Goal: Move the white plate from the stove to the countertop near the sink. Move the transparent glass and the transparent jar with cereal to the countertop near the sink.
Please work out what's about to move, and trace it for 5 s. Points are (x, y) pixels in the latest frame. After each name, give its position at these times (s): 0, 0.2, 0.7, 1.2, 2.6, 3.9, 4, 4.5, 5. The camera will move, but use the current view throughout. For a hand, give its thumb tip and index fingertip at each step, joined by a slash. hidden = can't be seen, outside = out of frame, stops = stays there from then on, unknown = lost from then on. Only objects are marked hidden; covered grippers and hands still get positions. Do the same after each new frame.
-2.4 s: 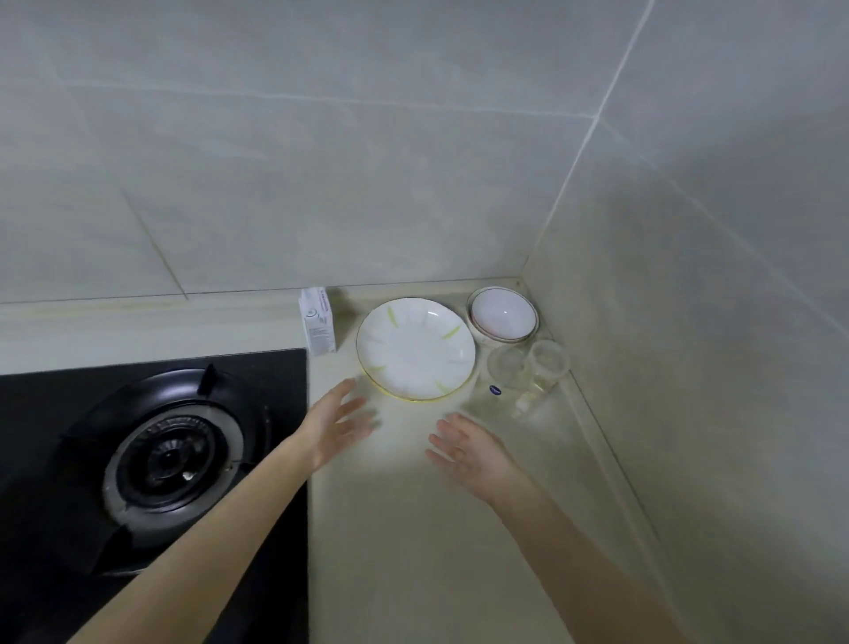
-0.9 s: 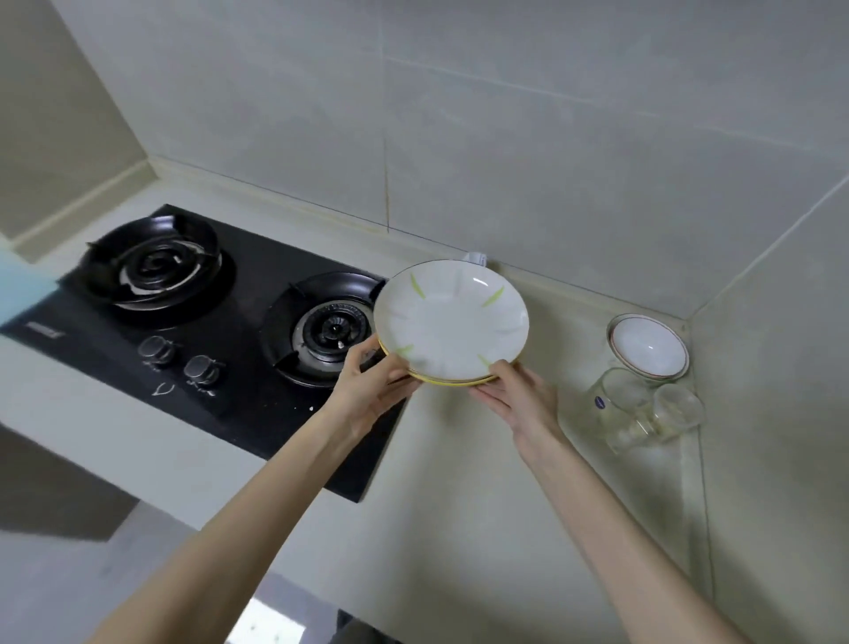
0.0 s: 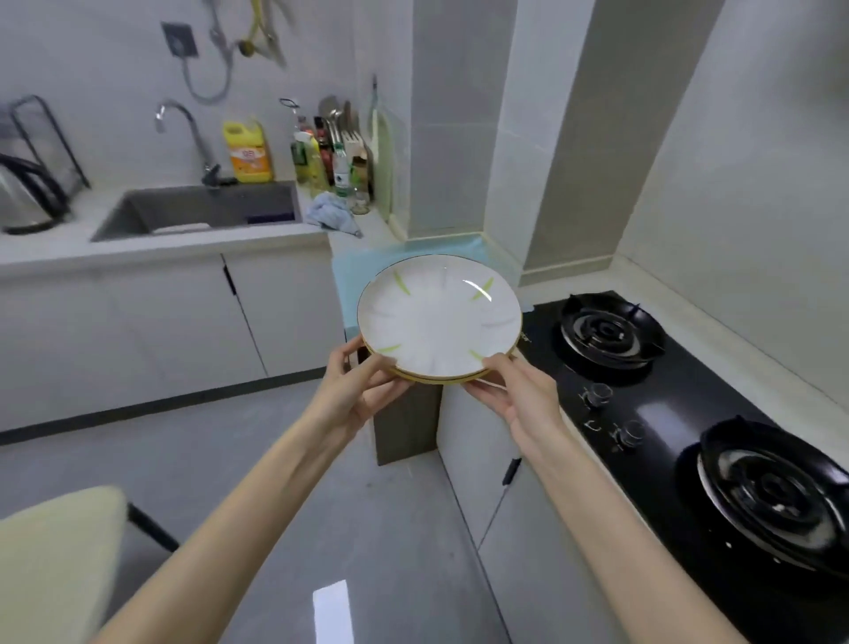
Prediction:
white plate with yellow rim: (439, 317) (311, 294) (114, 247) outside outside outside outside outside outside
left hand: (399, 357)/(372, 337) (268, 334)/(246, 320) (81, 278)/(52, 276) outside outside outside outside outside (42, 218)/(47, 218)
right hand: (480, 363)/(476, 357) (352, 330)/(349, 324) (159, 261)/(157, 261) (43, 219)/(38, 219) outside outside outside outside (77, 225)/(91, 225)

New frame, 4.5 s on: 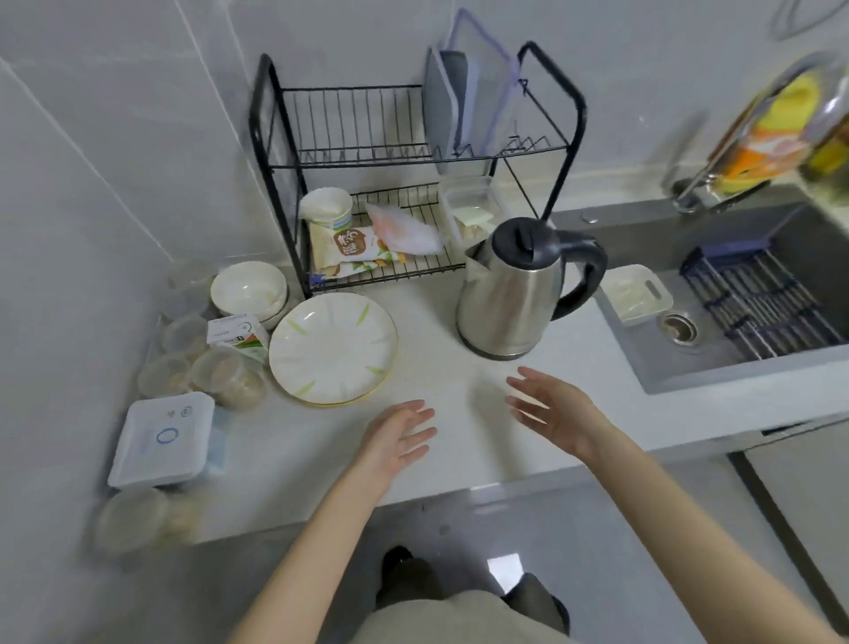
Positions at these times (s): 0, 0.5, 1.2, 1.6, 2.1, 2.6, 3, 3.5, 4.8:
left hand: (415, 414)/(426, 406) (776, 447)/(786, 447) outside outside unknown
right hand: (524, 381)/(516, 373) outside outside unknown

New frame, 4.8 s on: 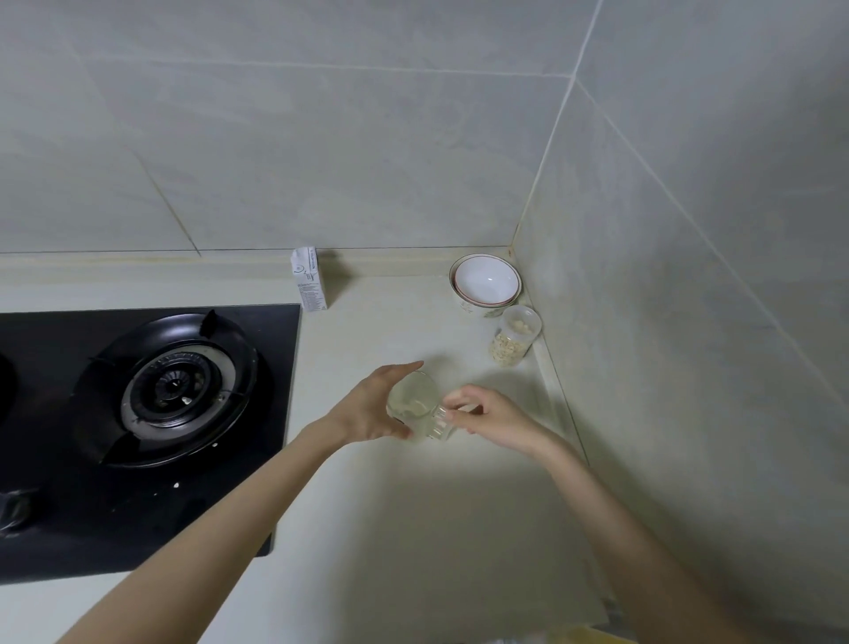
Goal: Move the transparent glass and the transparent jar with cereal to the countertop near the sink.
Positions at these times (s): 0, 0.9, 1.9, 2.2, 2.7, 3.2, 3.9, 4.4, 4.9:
transparent glass mug: (417, 402) (416, 400) (49, 558) outside hidden hidden hidden hidden hidden
transparent jar with cereal: (515, 335) (504, 349) (201, 426) outside hidden hidden hidden hidden hidden
left hand: (410, 437)/(419, 363) (421, 426)/(416, 367) (68, 592)/outside outside unknown
right hand: (445, 414)/(442, 410) (498, 351)/(503, 316) (186, 451)/(149, 381) outside unknown

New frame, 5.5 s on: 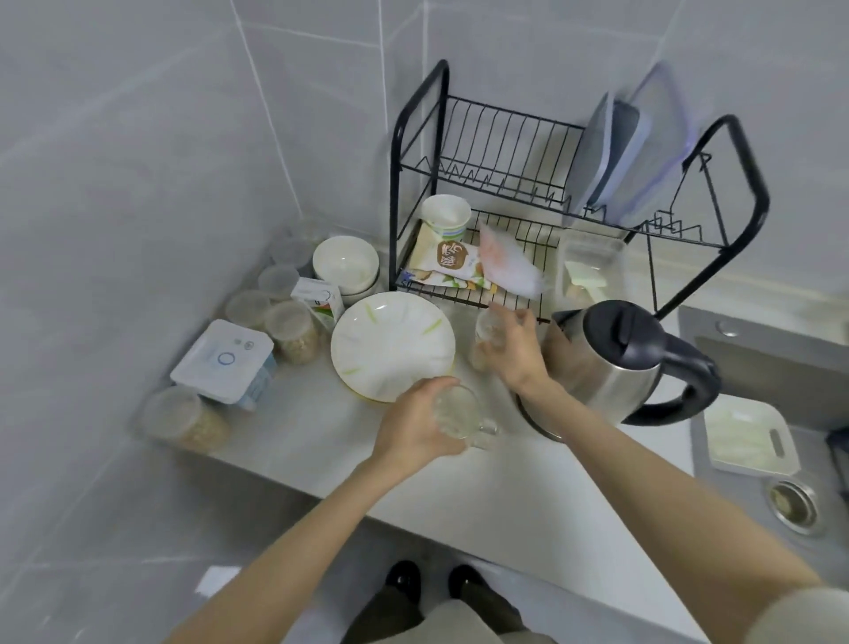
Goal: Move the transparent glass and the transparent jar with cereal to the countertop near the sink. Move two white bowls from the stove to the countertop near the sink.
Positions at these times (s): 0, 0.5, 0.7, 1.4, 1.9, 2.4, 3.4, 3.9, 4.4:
transparent glass mug: (458, 413) (469, 399) (482, 384) (492, 380) stops
left hand: (471, 443)/(461, 382) (476, 426)/(474, 368) (487, 410)/(482, 350) (531, 373)/(513, 332) outside unknown
right hand: (483, 346)/(490, 310) (495, 350)/(504, 303) (535, 343)/(522, 304) (620, 389)/(615, 353) outside unknown

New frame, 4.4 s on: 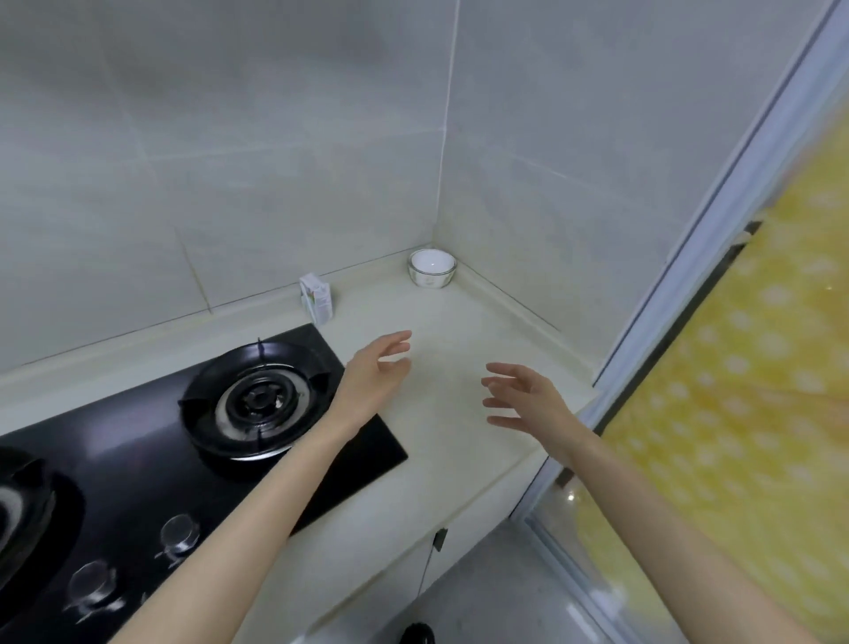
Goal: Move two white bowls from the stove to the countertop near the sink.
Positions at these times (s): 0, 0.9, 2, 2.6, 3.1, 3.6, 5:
two stacked white bowls: (431, 267) (431, 267) (378, 323) outside hidden hidden hidden
left hand: (405, 361)/(412, 331) (408, 287)/(405, 281) (349, 347)/(341, 348) outside unknown
right hand: (493, 385)/(486, 368) (442, 267)/(441, 275) (402, 315)/(391, 312) outside unknown

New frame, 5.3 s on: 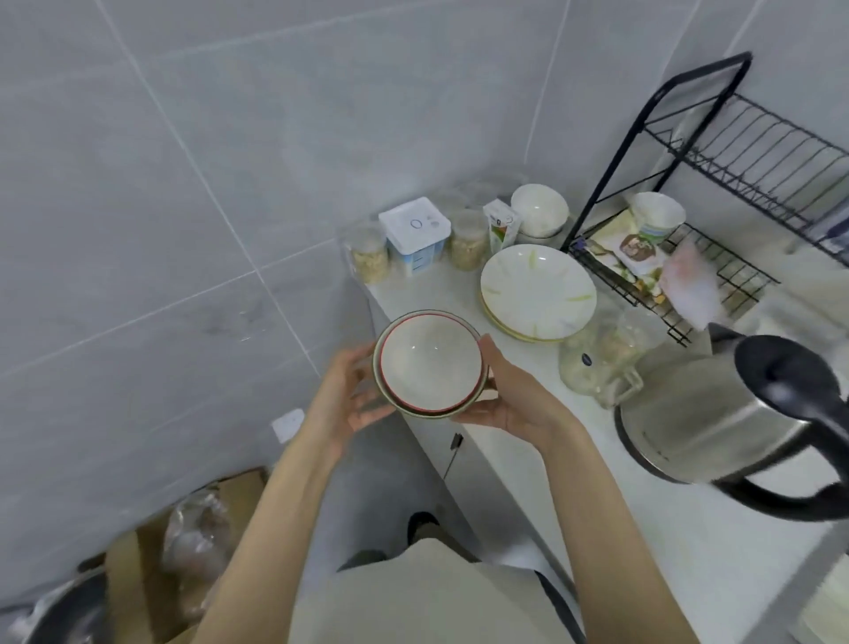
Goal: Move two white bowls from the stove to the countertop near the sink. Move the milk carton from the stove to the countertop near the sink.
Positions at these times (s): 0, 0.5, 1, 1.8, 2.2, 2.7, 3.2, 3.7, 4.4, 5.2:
two stacked white bowls: (430, 363) (438, 299) (436, 278) (433, 272) (433, 272) hidden hidden hidden hidden hidden
left hand: (372, 349)/(384, 348) (402, 280)/(406, 294) (398, 264)/(411, 271) (436, 339)/(445, 346) (546, 504)/(558, 517) outside unknown
right hand: (477, 338)/(462, 358) (474, 286)/(465, 300) (464, 267)/(458, 276) (515, 373)/(512, 367) outside unknown

